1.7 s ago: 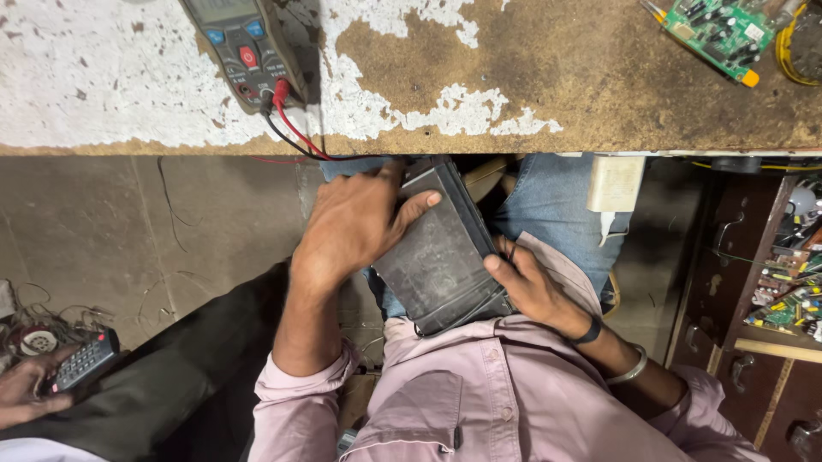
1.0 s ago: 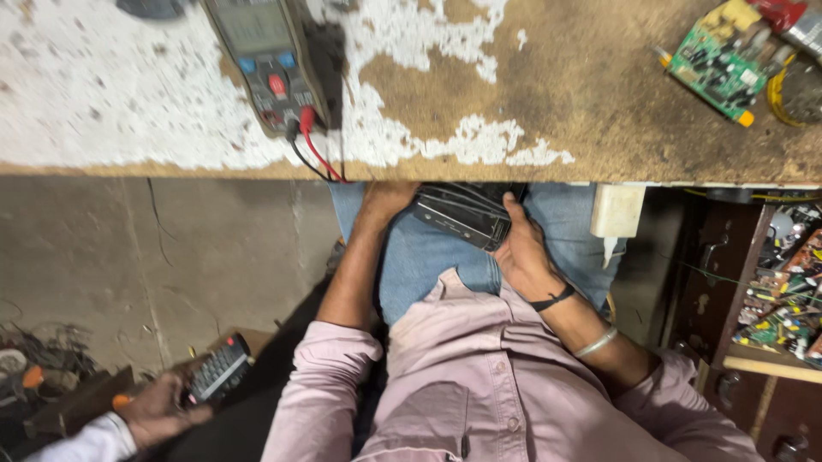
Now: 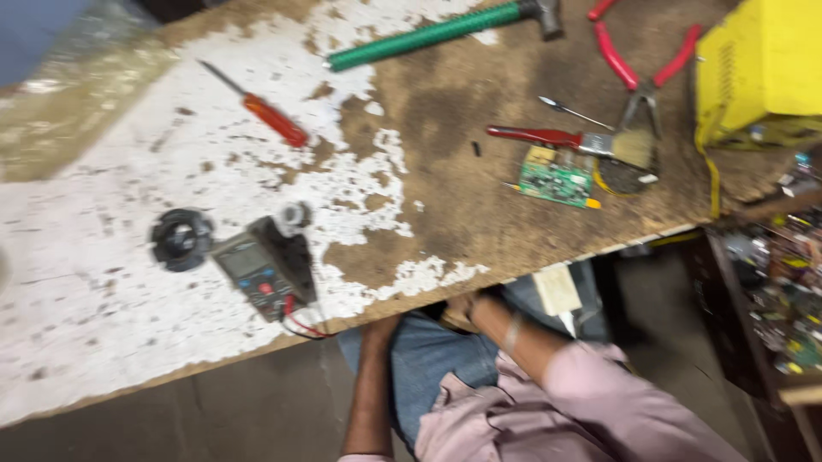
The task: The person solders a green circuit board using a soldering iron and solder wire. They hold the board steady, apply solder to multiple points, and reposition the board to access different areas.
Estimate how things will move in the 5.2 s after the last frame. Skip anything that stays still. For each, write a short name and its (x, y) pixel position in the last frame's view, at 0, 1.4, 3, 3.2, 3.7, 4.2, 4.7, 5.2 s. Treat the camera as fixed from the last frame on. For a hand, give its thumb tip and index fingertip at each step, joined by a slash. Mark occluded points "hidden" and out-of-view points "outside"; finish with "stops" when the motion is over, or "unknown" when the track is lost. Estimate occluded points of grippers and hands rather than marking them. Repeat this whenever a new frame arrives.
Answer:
green circuit board: (556, 178) (428, 274) (424, 264) stops
red and black soldering iron: hidden hidden (784, 327) (813, 274) (745, 269) (677, 232) (688, 232) (637, 279)
small white solder wire spool: (295, 216) (295, 216) (295, 216) (295, 216) (295, 216) (293, 243) (342, 315) hidden
grey digital multimeter: (257, 272) (257, 272) (255, 289) (263, 294) (219, 306) (231, 326) stops
left hand: (404, 284)/(392, 266) (448, 304)/(375, 256) (384, 264)/(328, 243) (370, 253)/(305, 234) (335, 233)/(270, 207) (316, 235)/(306, 229) (340, 311)/(347, 310) outside
right hand: (436, 264)/(431, 268) (444, 295)/(439, 252) (784, 280)/(795, 267) (794, 303)/(801, 280) (741, 283)/(759, 273) (682, 261)/(687, 251) (703, 253)/(704, 242) unknown

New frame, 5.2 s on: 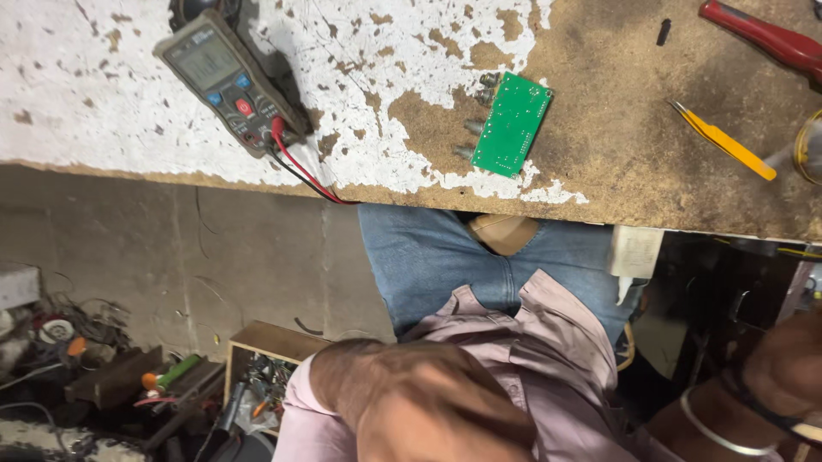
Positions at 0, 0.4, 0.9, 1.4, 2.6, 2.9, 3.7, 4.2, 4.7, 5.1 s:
red and black soldering iron: (751, 254) (674, 274) (578, 238) (591, 225) (618, 196) (634, 188) (591, 212) (609, 200) (605, 201) (597, 207)
small white solder wire spool: hidden hidden hidden (385, 200) (406, 195) (414, 189) (419, 185) stops
left hand: outside/(503, 451) (426, 452)/(468, 446) (358, 440)/(418, 434) (432, 181)/(425, 170) (426, 189)/(411, 187) (430, 181)/(418, 180) (434, 177)/(425, 174) (431, 179)/(423, 179) (434, 176)/(423, 172) (434, 173)/(423, 173)

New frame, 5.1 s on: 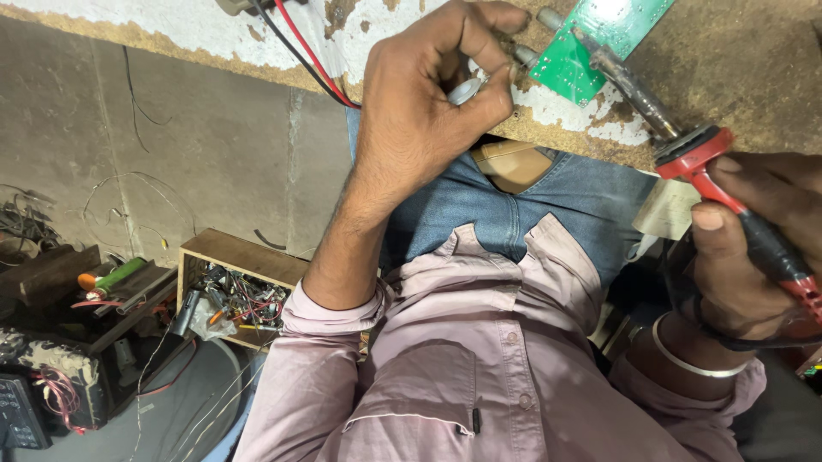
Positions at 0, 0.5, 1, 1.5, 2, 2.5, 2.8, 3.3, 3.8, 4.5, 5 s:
green circuit board: (600, 36) (600, 36) (600, 36) (614, 47) (613, 48) (607, 49) (606, 51) (606, 53) (603, 56) (601, 57) (598, 61)
red and black soldering iron: (696, 155) (720, 147) (734, 147) (737, 155) (744, 153) (732, 148) (730, 150) (730, 156) (718, 165) (708, 185) (720, 177)
small white solder wire spool: (464, 91) (464, 88) (492, 79) (496, 80) (495, 77) (498, 72) (497, 74) stops
left hand: (505, 77)/(491, 74) (507, 77)/(491, 76) (531, 71)/(515, 71) (532, 76)/(520, 73) (535, 71)/(528, 63) (546, 59)/(535, 59) (542, 68)/(532, 63) (538, 69)/(528, 67) (540, 72)/(526, 69) (536, 74)/(523, 65) (542, 61)/(513, 66)
right hand: (703, 211)/(735, 183) (722, 206)/(749, 169) (763, 201)/(765, 158) (764, 208)/(759, 173) (767, 204)/(750, 171) (755, 204)/(752, 169) (747, 206)/(747, 166) (747, 211)/(751, 175) (770, 219)/(735, 181) (747, 203)/(729, 267) (749, 202)/(708, 249)

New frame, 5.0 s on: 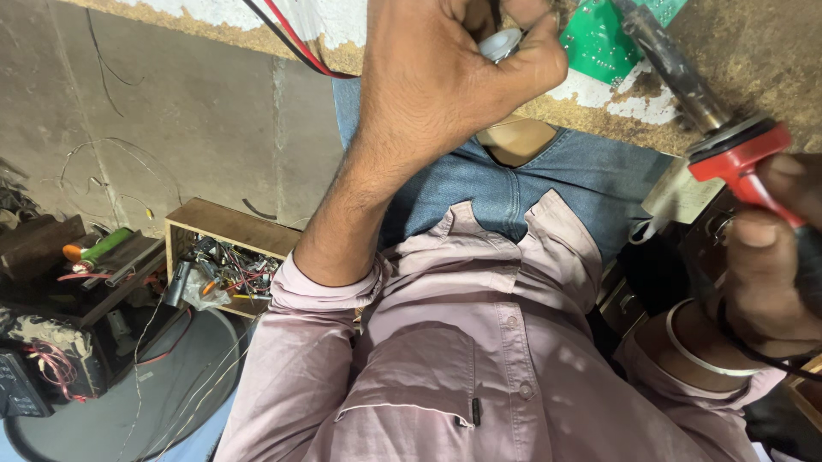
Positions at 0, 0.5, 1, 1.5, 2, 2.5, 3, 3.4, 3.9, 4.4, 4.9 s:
green circuit board: (619, 21) (626, 19) (625, 19) (623, 20) (623, 22) (617, 27) (620, 27) (620, 24) (625, 13) outside outside
red and black soldering iron: (741, 154) (773, 127) (738, 158) (740, 160) (708, 178) (702, 180) (705, 180) (702, 172) (730, 146) (695, 159) (706, 141)
left hand: (554, 20)/(519, 27) (555, 16)/(519, 24) (553, 24)/(524, 26) (554, 21)/(521, 31) (553, 30)/(524, 31) (551, 36)/(522, 41) (557, 36)/(524, 37) (547, 33)/(523, 32) (540, 34)/(524, 35) (530, 49)/(507, 38) (533, 34)/(515, 19)
right hand: (771, 182)/(722, 233) (800, 196)/(783, 165) (743, 211)/(764, 176) (741, 215)/(764, 174) (716, 236)/(747, 187) (695, 247)/(730, 200) (687, 248)/(722, 206) (690, 241)/(725, 199) (695, 214)/(730, 176) (687, 217)/(720, 183) (701, 192)/(741, 152)

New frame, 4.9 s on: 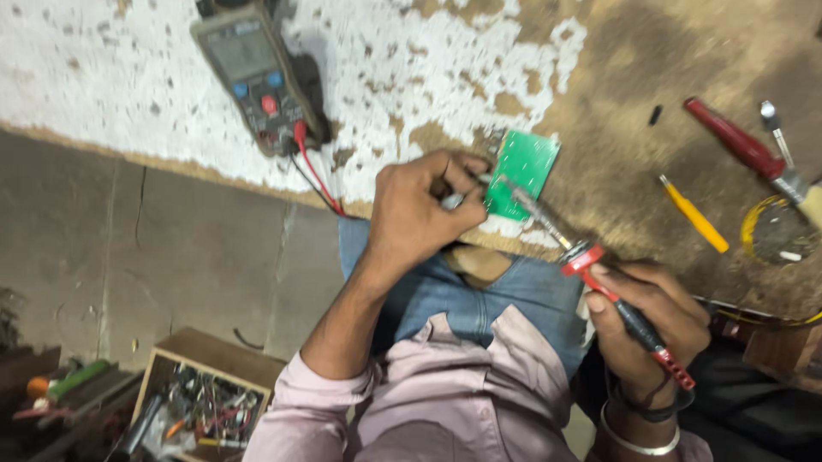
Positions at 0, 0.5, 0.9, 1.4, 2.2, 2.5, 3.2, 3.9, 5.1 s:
green circuit board: (521, 175) (518, 174) (523, 177) (534, 171) (533, 174) (533, 175) (530, 178) (531, 178) (546, 176)
red and black soldering iron: (583, 262) (579, 261) (596, 266) (610, 277) (598, 273) (612, 262) (650, 215) (653, 209) (656, 259)
small white solder wire spool: (451, 201) (450, 200) (451, 206) (454, 212) (458, 212) (460, 211) (457, 211) (457, 209) (472, 215)
left hand: (477, 201)/(466, 193) (476, 195)/(462, 192) (475, 202)/(461, 197) (480, 205)/(469, 203) (483, 209)/(472, 202) (485, 208)/(473, 201) (483, 208)/(471, 203) (483, 209)/(472, 202) (505, 214)/(496, 205)
right hand: (588, 293)/(604, 269) (580, 291)/(599, 269) (600, 303)/(617, 275) (619, 319)/(634, 286) (604, 311)/(619, 280) (616, 299)/(634, 276) (670, 239)/(663, 216) (682, 225)/(666, 205) (678, 297)/(684, 265)

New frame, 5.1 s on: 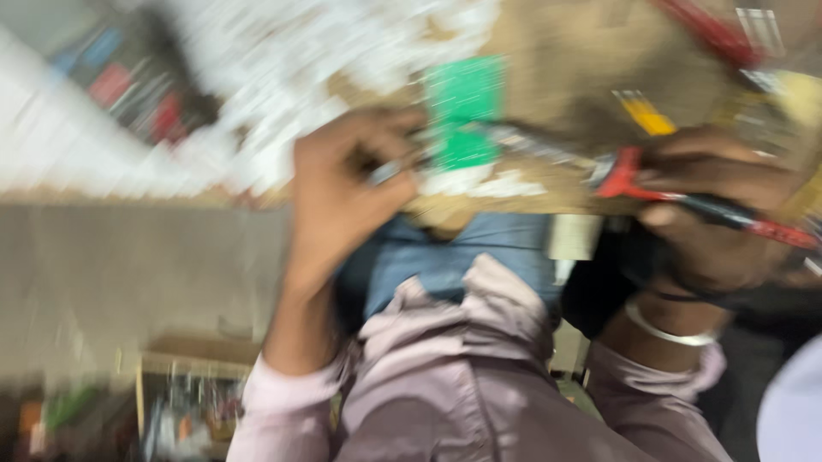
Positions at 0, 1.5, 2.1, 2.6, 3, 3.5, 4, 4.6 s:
green circuit board: (465, 113) (465, 113) (465, 113) (465, 113) (465, 113) (465, 113) (465, 113) (486, 101)
red and black soldering iron: (620, 176) (684, 180) (661, 125) (680, 119) (680, 119) (650, 141) (591, 149) (582, 150)
small white solder wire spool: (387, 171) hidden hidden hidden (439, 451) (326, 133) (346, 94) (358, 93)
left hand: (427, 159)/(414, 151) (472, 425)/(474, 404) outside/(449, 450) outside/(479, 452) outside (377, 119)/(363, 136) (378, 93)/(369, 116) (387, 74)/(388, 100)
right hand: (647, 219)/(653, 176) (741, 143)/(728, 126) (693, 151)/(693, 129) (703, 150)/(707, 128) (703, 148)/(704, 128) (674, 174)/(678, 161) (603, 188)/(615, 164) (608, 193)/(611, 169)

